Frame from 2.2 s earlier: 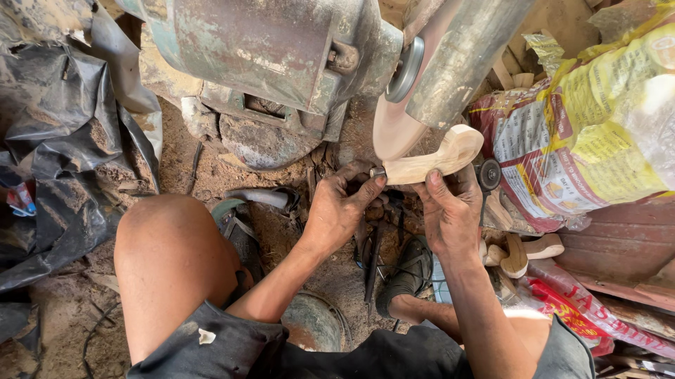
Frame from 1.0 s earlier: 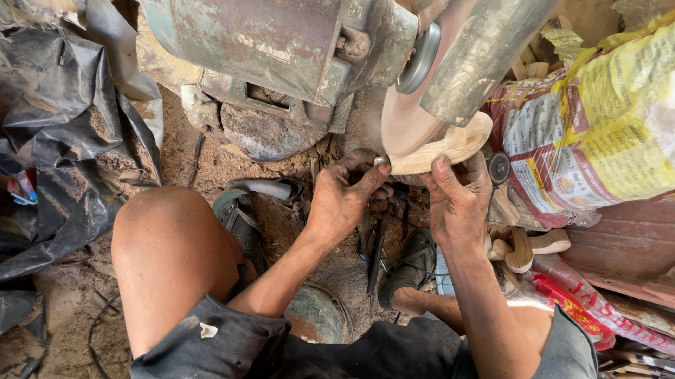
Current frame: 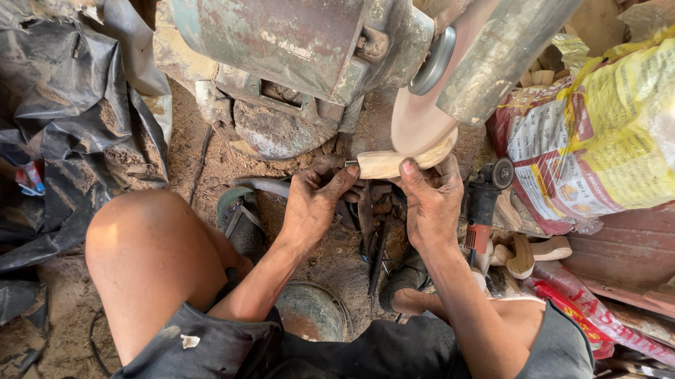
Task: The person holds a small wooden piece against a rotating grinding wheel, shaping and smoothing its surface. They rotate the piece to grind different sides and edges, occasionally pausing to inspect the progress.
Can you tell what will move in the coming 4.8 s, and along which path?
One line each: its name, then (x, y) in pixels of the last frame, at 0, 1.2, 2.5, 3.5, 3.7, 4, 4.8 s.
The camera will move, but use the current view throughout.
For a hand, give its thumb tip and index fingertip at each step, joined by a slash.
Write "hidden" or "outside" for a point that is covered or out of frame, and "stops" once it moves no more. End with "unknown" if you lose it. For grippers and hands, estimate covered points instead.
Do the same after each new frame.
curved wooden handle with metal ferrule: (408, 161) (455, 156) (391, 164) (449, 167) (455, 161) (460, 157) (456, 152)
left hand: (353, 171)/(360, 171) (398, 169)/(404, 169) (336, 173)/(344, 170) (393, 182)/(391, 176) (399, 178)/(391, 165) (403, 172)/(402, 165) (401, 166)/(404, 167)
right hand: (408, 164)/(419, 143) (452, 165)/(474, 132) (384, 170)/(422, 140) (440, 182)/(458, 154) (448, 173)/(466, 146) (454, 168)/(474, 141) (451, 163)/(468, 137)

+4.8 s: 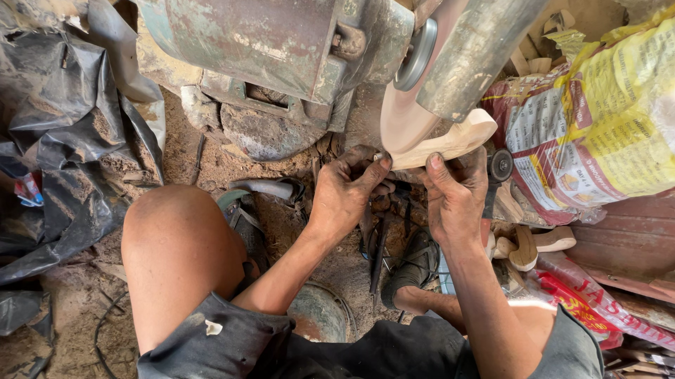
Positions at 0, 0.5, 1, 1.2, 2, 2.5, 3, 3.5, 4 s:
curved wooden handle with metal ferrule: (442, 145) (435, 147) (420, 151) (407, 154) (392, 162) (440, 153) (430, 149) (430, 162) (454, 163)
left hand: (386, 162)/(391, 163) (380, 161)/(383, 166) (364, 165)/(369, 168) (354, 169)/(359, 169) (335, 180)/(340, 171) (383, 166)/(390, 168) (371, 166)/(377, 170) (344, 173)/(371, 186) (392, 195)/(410, 208)
right hand: (437, 157)/(454, 129) (428, 157)/(448, 129) (413, 159)/(430, 132) (400, 161)/(416, 134) (386, 173)/(399, 143) (435, 162)/(449, 135) (424, 158)/(440, 134) (438, 165)/(444, 133) (469, 165)/(466, 138)

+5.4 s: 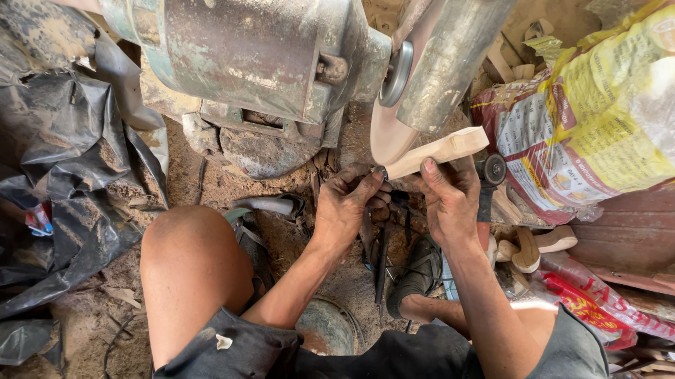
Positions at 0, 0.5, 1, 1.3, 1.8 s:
curved wooden handle with metal ferrule: (435, 153) (434, 147) (429, 149) (422, 151) (397, 159)
left hand: (379, 174)/(385, 174) (377, 171)/(381, 172) (371, 172)/(378, 174) (366, 173)/(373, 177) (345, 179)/(352, 179)
right hand: (430, 163)/(436, 142) (428, 156)/(435, 133) (421, 157)/(428, 134) (414, 158)/(421, 136) (391, 164)/(399, 143)

